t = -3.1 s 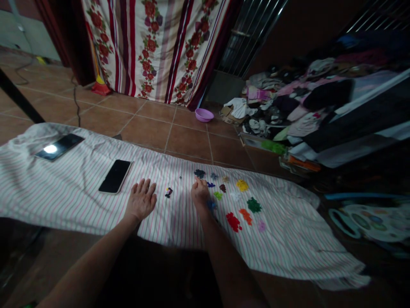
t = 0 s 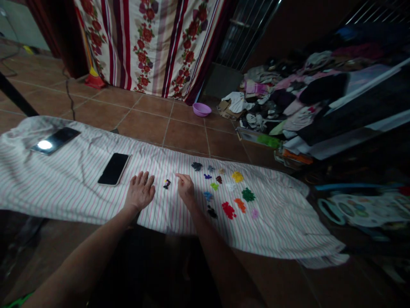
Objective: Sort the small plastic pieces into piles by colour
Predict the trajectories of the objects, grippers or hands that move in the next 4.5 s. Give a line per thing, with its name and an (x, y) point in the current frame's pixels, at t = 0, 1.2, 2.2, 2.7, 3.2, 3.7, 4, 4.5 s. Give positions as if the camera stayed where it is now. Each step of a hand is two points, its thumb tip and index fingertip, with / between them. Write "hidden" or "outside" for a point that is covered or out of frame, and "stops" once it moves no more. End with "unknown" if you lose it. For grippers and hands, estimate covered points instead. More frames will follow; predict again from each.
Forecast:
right hand: (181, 180)/(175, 175) (173, 183)/(168, 182) (174, 189)/(167, 182) (174, 189)/(167, 188) (175, 188)/(168, 184) (176, 188)/(170, 183) (174, 187)/(170, 186) (173, 187)/(168, 179)

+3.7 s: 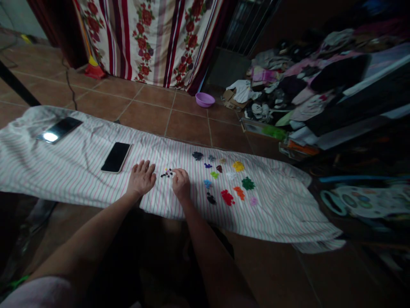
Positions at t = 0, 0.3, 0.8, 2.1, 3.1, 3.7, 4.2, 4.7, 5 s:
small black plastic piece: (170, 170) (170, 170) (170, 169) (173, 172) (173, 172) (174, 173) (180, 169) (179, 170) (177, 171)
left hand: (154, 174)/(155, 166) (154, 174)/(155, 166) (155, 178)/(154, 167) (155, 183)/(157, 173) stops
right hand: (177, 176)/(171, 172) (175, 175)/(171, 174) (174, 175)/(169, 168) (175, 175)/(171, 174) (175, 175)/(172, 173) (175, 177)/(172, 174) (184, 167)/(182, 168) (182, 170)/(181, 169) (178, 173)/(178, 169)

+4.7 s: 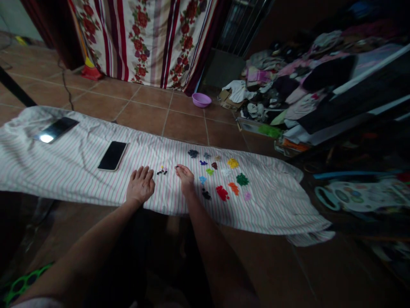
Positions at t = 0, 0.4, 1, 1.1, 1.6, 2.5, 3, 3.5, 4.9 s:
small black plastic piece: (176, 167) (174, 168) (180, 175) (183, 177) (182, 180) (188, 183) (209, 188) (207, 190) hidden
right hand: (178, 168)/(178, 167) (175, 170)/(174, 167) (181, 177)/(179, 174) (183, 179)/(181, 175) (183, 183)/(182, 180) (189, 184)/(186, 181) (211, 191)/(207, 186) (210, 192)/(204, 188) (199, 192)/(198, 190)

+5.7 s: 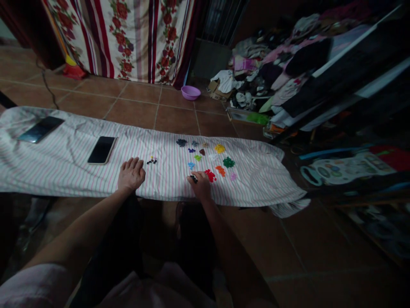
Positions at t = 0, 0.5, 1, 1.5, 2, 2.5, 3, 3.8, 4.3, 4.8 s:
small black plastic piece: (154, 163) (154, 163) (154, 162) (154, 161) (160, 166) (164, 168) (169, 169) (197, 175) (196, 175) hidden
right hand: (189, 176)/(190, 174) (177, 170)/(172, 168) (155, 166)/(152, 161) (155, 165)/(153, 165) (161, 168)/(157, 166) (163, 170)/(162, 167) (169, 169)/(170, 167) (200, 177)/(195, 174) stops

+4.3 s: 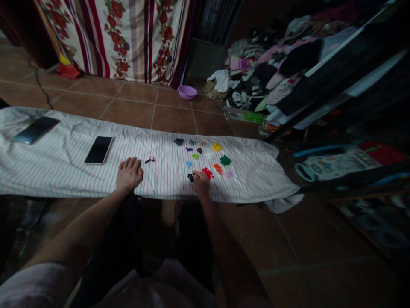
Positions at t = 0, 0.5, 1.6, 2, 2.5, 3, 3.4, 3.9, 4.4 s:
small black plastic piece: (154, 161) (154, 161) (155, 161) (155, 162) (157, 164) (159, 167) (164, 172) (191, 176) hidden
right hand: (196, 176)/(191, 173) (196, 175)/(191, 170) (155, 162)/(153, 160) (156, 163)/(155, 161) (159, 166)/(155, 163) (161, 169)/(157, 167) (165, 173)/(162, 171) (194, 177)/(190, 174) (191, 180)/(187, 177)

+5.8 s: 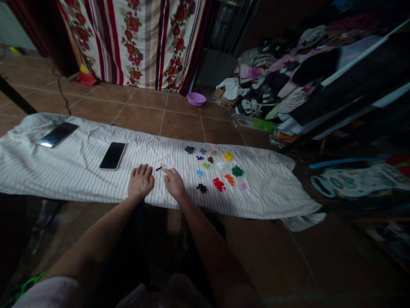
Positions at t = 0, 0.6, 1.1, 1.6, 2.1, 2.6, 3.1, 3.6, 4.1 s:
small black plastic piece: (160, 169) (160, 169) (160, 170) (162, 170) (166, 175) (173, 183) (198, 188) (199, 188) hidden
right hand: (166, 176)/(161, 170) (162, 172)/(158, 169) (160, 170)/(161, 170) (164, 172)/(163, 171) (168, 176)/(167, 175) (175, 188)/(171, 185) (199, 195)/(195, 192) (202, 189)/(198, 188) (193, 187)/(193, 187)

